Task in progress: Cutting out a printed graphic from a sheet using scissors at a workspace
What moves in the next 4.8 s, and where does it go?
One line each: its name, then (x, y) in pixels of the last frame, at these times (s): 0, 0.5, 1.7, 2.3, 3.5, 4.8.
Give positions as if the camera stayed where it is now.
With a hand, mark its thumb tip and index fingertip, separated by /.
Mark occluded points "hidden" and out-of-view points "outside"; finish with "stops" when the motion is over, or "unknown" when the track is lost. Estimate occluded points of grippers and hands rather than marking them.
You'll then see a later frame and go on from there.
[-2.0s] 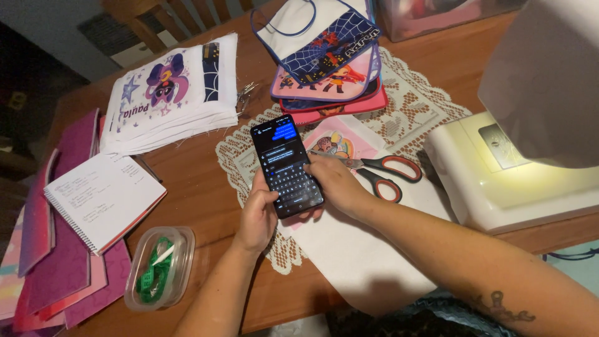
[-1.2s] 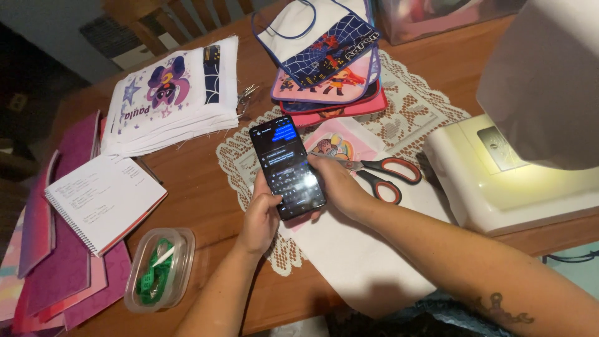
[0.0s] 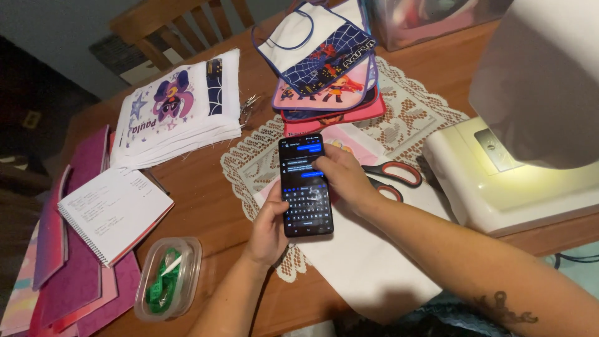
black smartphone: (305, 184) (306, 186) (306, 187) (282, 177) (293, 182) (303, 186)
left hand: (289, 204)/(301, 170) (290, 205)/(304, 172) (289, 205)/(301, 173) (260, 188)/(272, 167) (254, 181)/(290, 170) (261, 182)/(301, 172)
right hand: (314, 164)/(303, 155) (314, 165)/(304, 154) (312, 161)/(305, 160) (302, 215)/(282, 156) (306, 194)/(292, 153) (311, 168)/(306, 144)

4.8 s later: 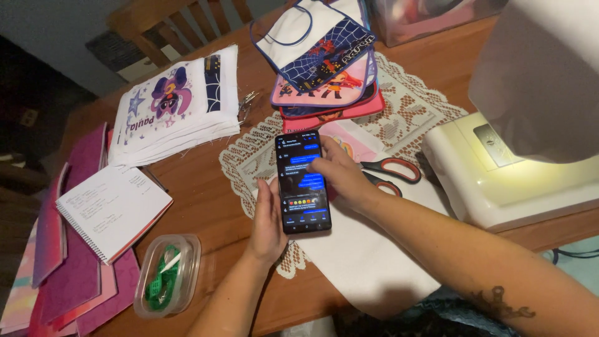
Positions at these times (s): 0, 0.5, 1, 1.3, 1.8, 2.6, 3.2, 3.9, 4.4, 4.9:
black smartphone: (302, 183) (317, 190) (292, 177) (282, 173) (284, 175) (282, 169) stops
left hand: (260, 179)/(300, 168) (275, 186)/(315, 174) (247, 181)/(290, 164) (245, 181)/(282, 166) (245, 182)/(283, 162) (281, 205)/(283, 162) (282, 211)/(280, 161) (280, 203)/(283, 161) (279, 192)/(281, 166) (284, 200)/(283, 162)
right hand: (310, 165)/(305, 140) (318, 138)/(324, 132) (290, 192)/(291, 156) (276, 217)/(292, 148) (284, 191)/(290, 148) (298, 197)/(285, 169) (302, 190)/(290, 168) (305, 180)/(289, 168) (304, 194)/(287, 170) (300, 199)/(289, 167)

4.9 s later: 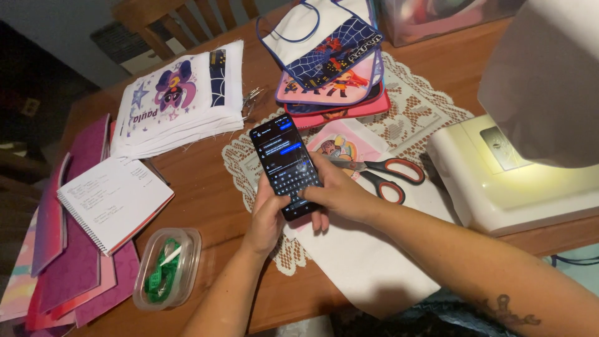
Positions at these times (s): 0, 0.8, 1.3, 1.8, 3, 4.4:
right hand: (303, 197)/(293, 165) (306, 196)/(292, 167) (309, 200)/(293, 168) (308, 187)/(291, 171) (309, 180)/(292, 170) (311, 190)/(293, 173)

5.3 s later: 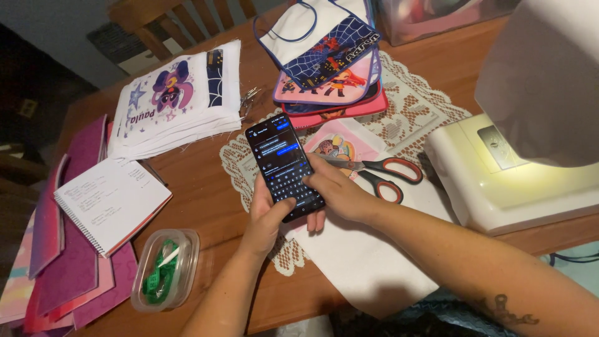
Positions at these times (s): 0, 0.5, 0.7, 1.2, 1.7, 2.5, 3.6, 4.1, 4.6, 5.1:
right hand: (308, 182)/(289, 172) (305, 203)/(290, 169) (305, 182)/(290, 171) (305, 195)/(289, 171) (306, 193)/(287, 170) (305, 182)/(289, 167) (304, 182)/(289, 167) (299, 186)/(290, 167) (304, 191)/(290, 172) (304, 191)/(291, 173)

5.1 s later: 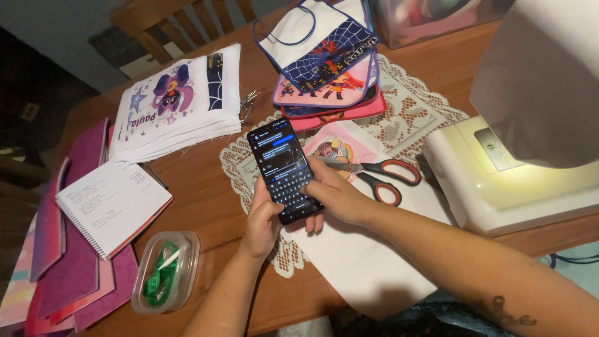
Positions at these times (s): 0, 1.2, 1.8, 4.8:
black smartphone: (285, 171) (287, 170) (285, 170) (220, 175)
white sewing machine: (532, 133) (532, 133) (532, 133) outside
left hand: (280, 206)/(279, 162) (283, 208)/(285, 164) (281, 206)/(282, 159) (516, 173)/(500, 133)
right hand: (303, 192)/(290, 175) (308, 160)/(291, 187) (306, 163)/(286, 175) unknown

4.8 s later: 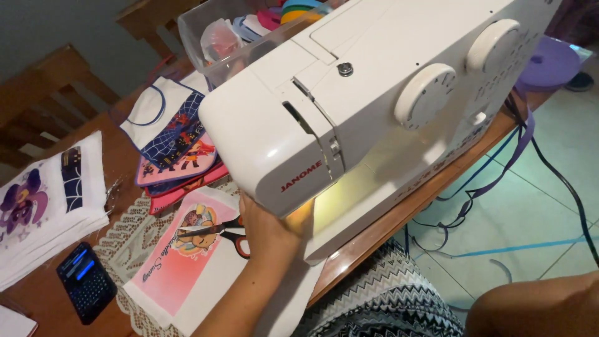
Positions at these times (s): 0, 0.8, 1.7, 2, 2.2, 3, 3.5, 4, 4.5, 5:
white sewing machine: (379, 122) (364, 117) (395, 79) (331, 161) stops
red and black scissors: (223, 229) (223, 229) (223, 229) (223, 229) (230, 222) (243, 220) (235, 213) (230, 213) (235, 209) (222, 182)
white sheet with pink printed graphic: (213, 279) (213, 279) (213, 279) (213, 279) (213, 279) (229, 272) (236, 265) (239, 262) (243, 259) (243, 259)
left hand: (313, 206)/(290, 180) (311, 168)/(295, 148) (242, 137)/(240, 128) (212, 150)/(198, 137) (212, 142)/(196, 129) (230, 221)/(215, 194) (237, 241)/(213, 211) (236, 240)/(209, 212) (237, 238)/(199, 212) (227, 227)/(210, 204)
right hand: outside (427, 127)/(529, 77) (457, 103)/(465, 122) (282, 252)/(269, 238) (256, 239)/(249, 224) (252, 236)/(255, 214) (252, 221)/(252, 205) (250, 219)/(245, 201) (257, 212)/(251, 196) (246, 201)/(244, 188)

